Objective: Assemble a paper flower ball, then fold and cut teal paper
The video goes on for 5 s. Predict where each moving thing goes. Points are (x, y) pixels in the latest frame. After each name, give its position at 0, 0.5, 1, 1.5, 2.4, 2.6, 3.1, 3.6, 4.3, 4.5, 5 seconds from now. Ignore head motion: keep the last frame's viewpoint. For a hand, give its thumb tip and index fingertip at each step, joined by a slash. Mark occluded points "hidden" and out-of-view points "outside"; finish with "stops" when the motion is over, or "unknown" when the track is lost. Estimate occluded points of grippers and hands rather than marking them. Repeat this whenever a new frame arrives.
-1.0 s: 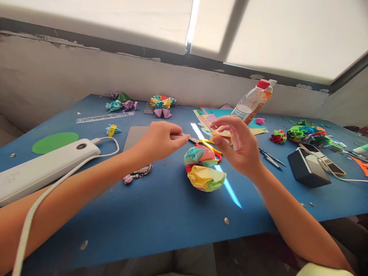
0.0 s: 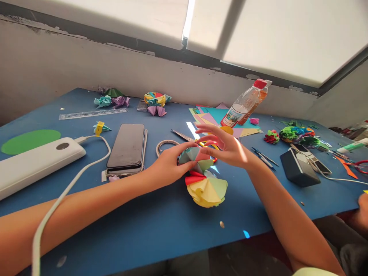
pastel pink, blue and green paper flower: (194, 159) (191, 159) (191, 159) (189, 156) (188, 153) stops
red, yellow, green and blue paper flower: (206, 189) (211, 197) stops
left hand: (195, 163)/(198, 145) (191, 159)/(190, 146) (192, 161)/(192, 147) (189, 157)/(190, 142) (189, 155)/(187, 141) (189, 157)/(188, 142) (191, 156)/(188, 141) (190, 155)/(186, 141) (190, 155)/(185, 142) (190, 154)/(184, 141) (188, 151)/(181, 138)
right hand: (204, 150)/(198, 126) (204, 161)/(202, 162) (202, 157)/(201, 149) (198, 156)/(203, 152) (202, 150)/(204, 149) (201, 150)/(204, 147) (197, 154)/(207, 151) (200, 151)/(205, 154) (206, 151)/(206, 154) (211, 147)/(205, 152) (208, 148)/(208, 150)

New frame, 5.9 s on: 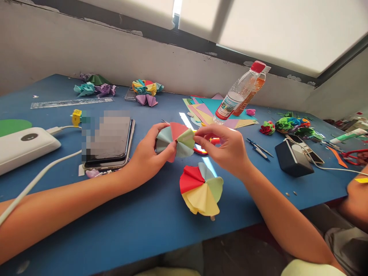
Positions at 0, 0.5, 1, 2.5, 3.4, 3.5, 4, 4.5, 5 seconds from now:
left hand: (178, 142)/(172, 127) (180, 146)/(175, 132) (177, 149)/(177, 136) (178, 148)/(176, 134) (177, 145)/(175, 133) (177, 145)/(175, 133) (178, 149)/(177, 136) (179, 148)/(176, 135) (177, 143)/(173, 132)
right hand: (195, 138)/(194, 137) (198, 135)/(196, 135) (191, 145)/(191, 144) (187, 144)/(198, 138) (190, 142)/(197, 137) (190, 142)/(199, 134) (184, 148)/(190, 134) (192, 142)/(192, 133) (197, 141)/(196, 137)

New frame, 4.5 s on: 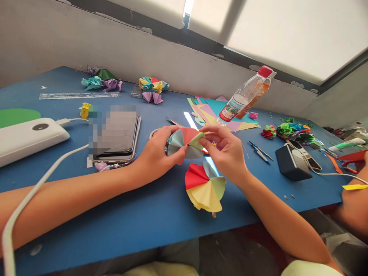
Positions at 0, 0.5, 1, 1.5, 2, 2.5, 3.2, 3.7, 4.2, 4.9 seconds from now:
pastel pink, blue and green paper flower: (186, 143) (183, 141) (182, 140) (192, 150) (190, 153) (189, 152) (189, 148) (186, 147) stops
left hand: (186, 146)/(183, 133) (184, 141)/(179, 131) (183, 142)/(178, 129) (187, 145)/(191, 140) (186, 145)/(188, 143) (184, 146)/(190, 139) (181, 139)/(182, 142) (184, 143)/(183, 151) (186, 152)/(186, 159) (183, 151)/(185, 154)
right hand: (199, 141)/(199, 132) (204, 140)/(203, 136) (202, 137)/(201, 139) (199, 142)/(194, 144) (197, 144)/(193, 145) (198, 144)/(193, 146) (194, 147)/(189, 146) (187, 149)/(193, 154) (190, 152)/(189, 157) (192, 153)/(188, 157)

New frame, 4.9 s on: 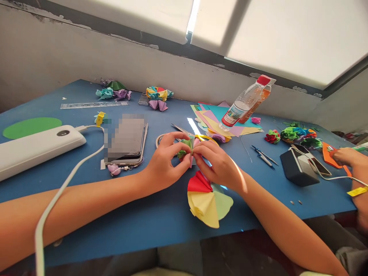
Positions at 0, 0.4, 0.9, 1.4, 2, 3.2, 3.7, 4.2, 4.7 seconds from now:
right hand: (196, 156)/(193, 160) (195, 157)/(193, 163) (196, 155)/(197, 162) (196, 158)/(195, 164) (196, 159)/(195, 163) (195, 159)/(194, 163) (196, 157)/(194, 160) (196, 156)/(195, 161) (231, 123)/(233, 130)

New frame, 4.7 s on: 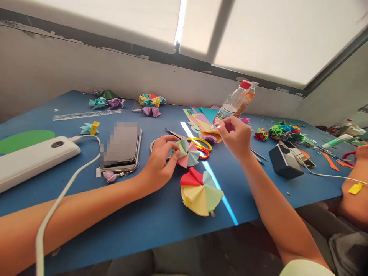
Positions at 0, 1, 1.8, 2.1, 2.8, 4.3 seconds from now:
pastel pink, blue and green paper flower: (187, 153) (183, 153) (183, 148) (182, 146) (178, 146) (157, 128)
roll of white tape: (161, 147) hidden (162, 147) (161, 146) (167, 133) (173, 124)
left hand: (178, 152)/(179, 155) (177, 147)/(179, 159) (167, 156)/(168, 162) (157, 147)/(161, 154) (165, 135)/(161, 139) (155, 111)/(160, 119)
right hand: (219, 125)/(221, 132) (186, 152)/(185, 148) (191, 147)/(191, 141) (190, 147)/(187, 146) (187, 151)/(181, 137) (191, 136)/(187, 128)

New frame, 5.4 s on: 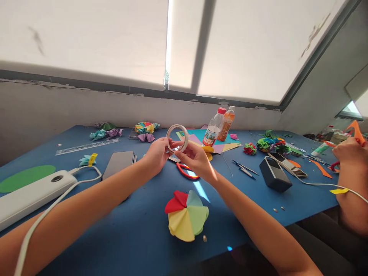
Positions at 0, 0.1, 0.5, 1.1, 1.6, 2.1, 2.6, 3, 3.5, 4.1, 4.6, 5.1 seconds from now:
roll of white tape: (177, 138) (178, 135) (189, 140) (187, 152) (182, 157) (180, 159) (180, 145) (177, 151) (171, 154) (181, 155) (179, 146) (174, 146)
left hand: (169, 139)/(173, 141) (168, 133)/(171, 136) (185, 146)/(185, 145) (162, 142)/(157, 143) (162, 150)/(157, 145) (174, 140)/(175, 149) (175, 137)/(172, 146) (170, 145)/(167, 151) (170, 155)/(166, 161) (182, 159)/(172, 168) (181, 147)/(176, 157) (181, 152)/(178, 161)
right hand: (175, 153)/(172, 148) (180, 146)/(179, 144) (191, 139)/(189, 143) (191, 143)/(187, 140) (184, 150)/(180, 144) (184, 151)/(179, 142) (193, 139)/(182, 148) (186, 151)/(185, 159) (180, 156)/(185, 162) (186, 155)/(182, 160) (186, 145)/(183, 143) (185, 146)/(181, 146)

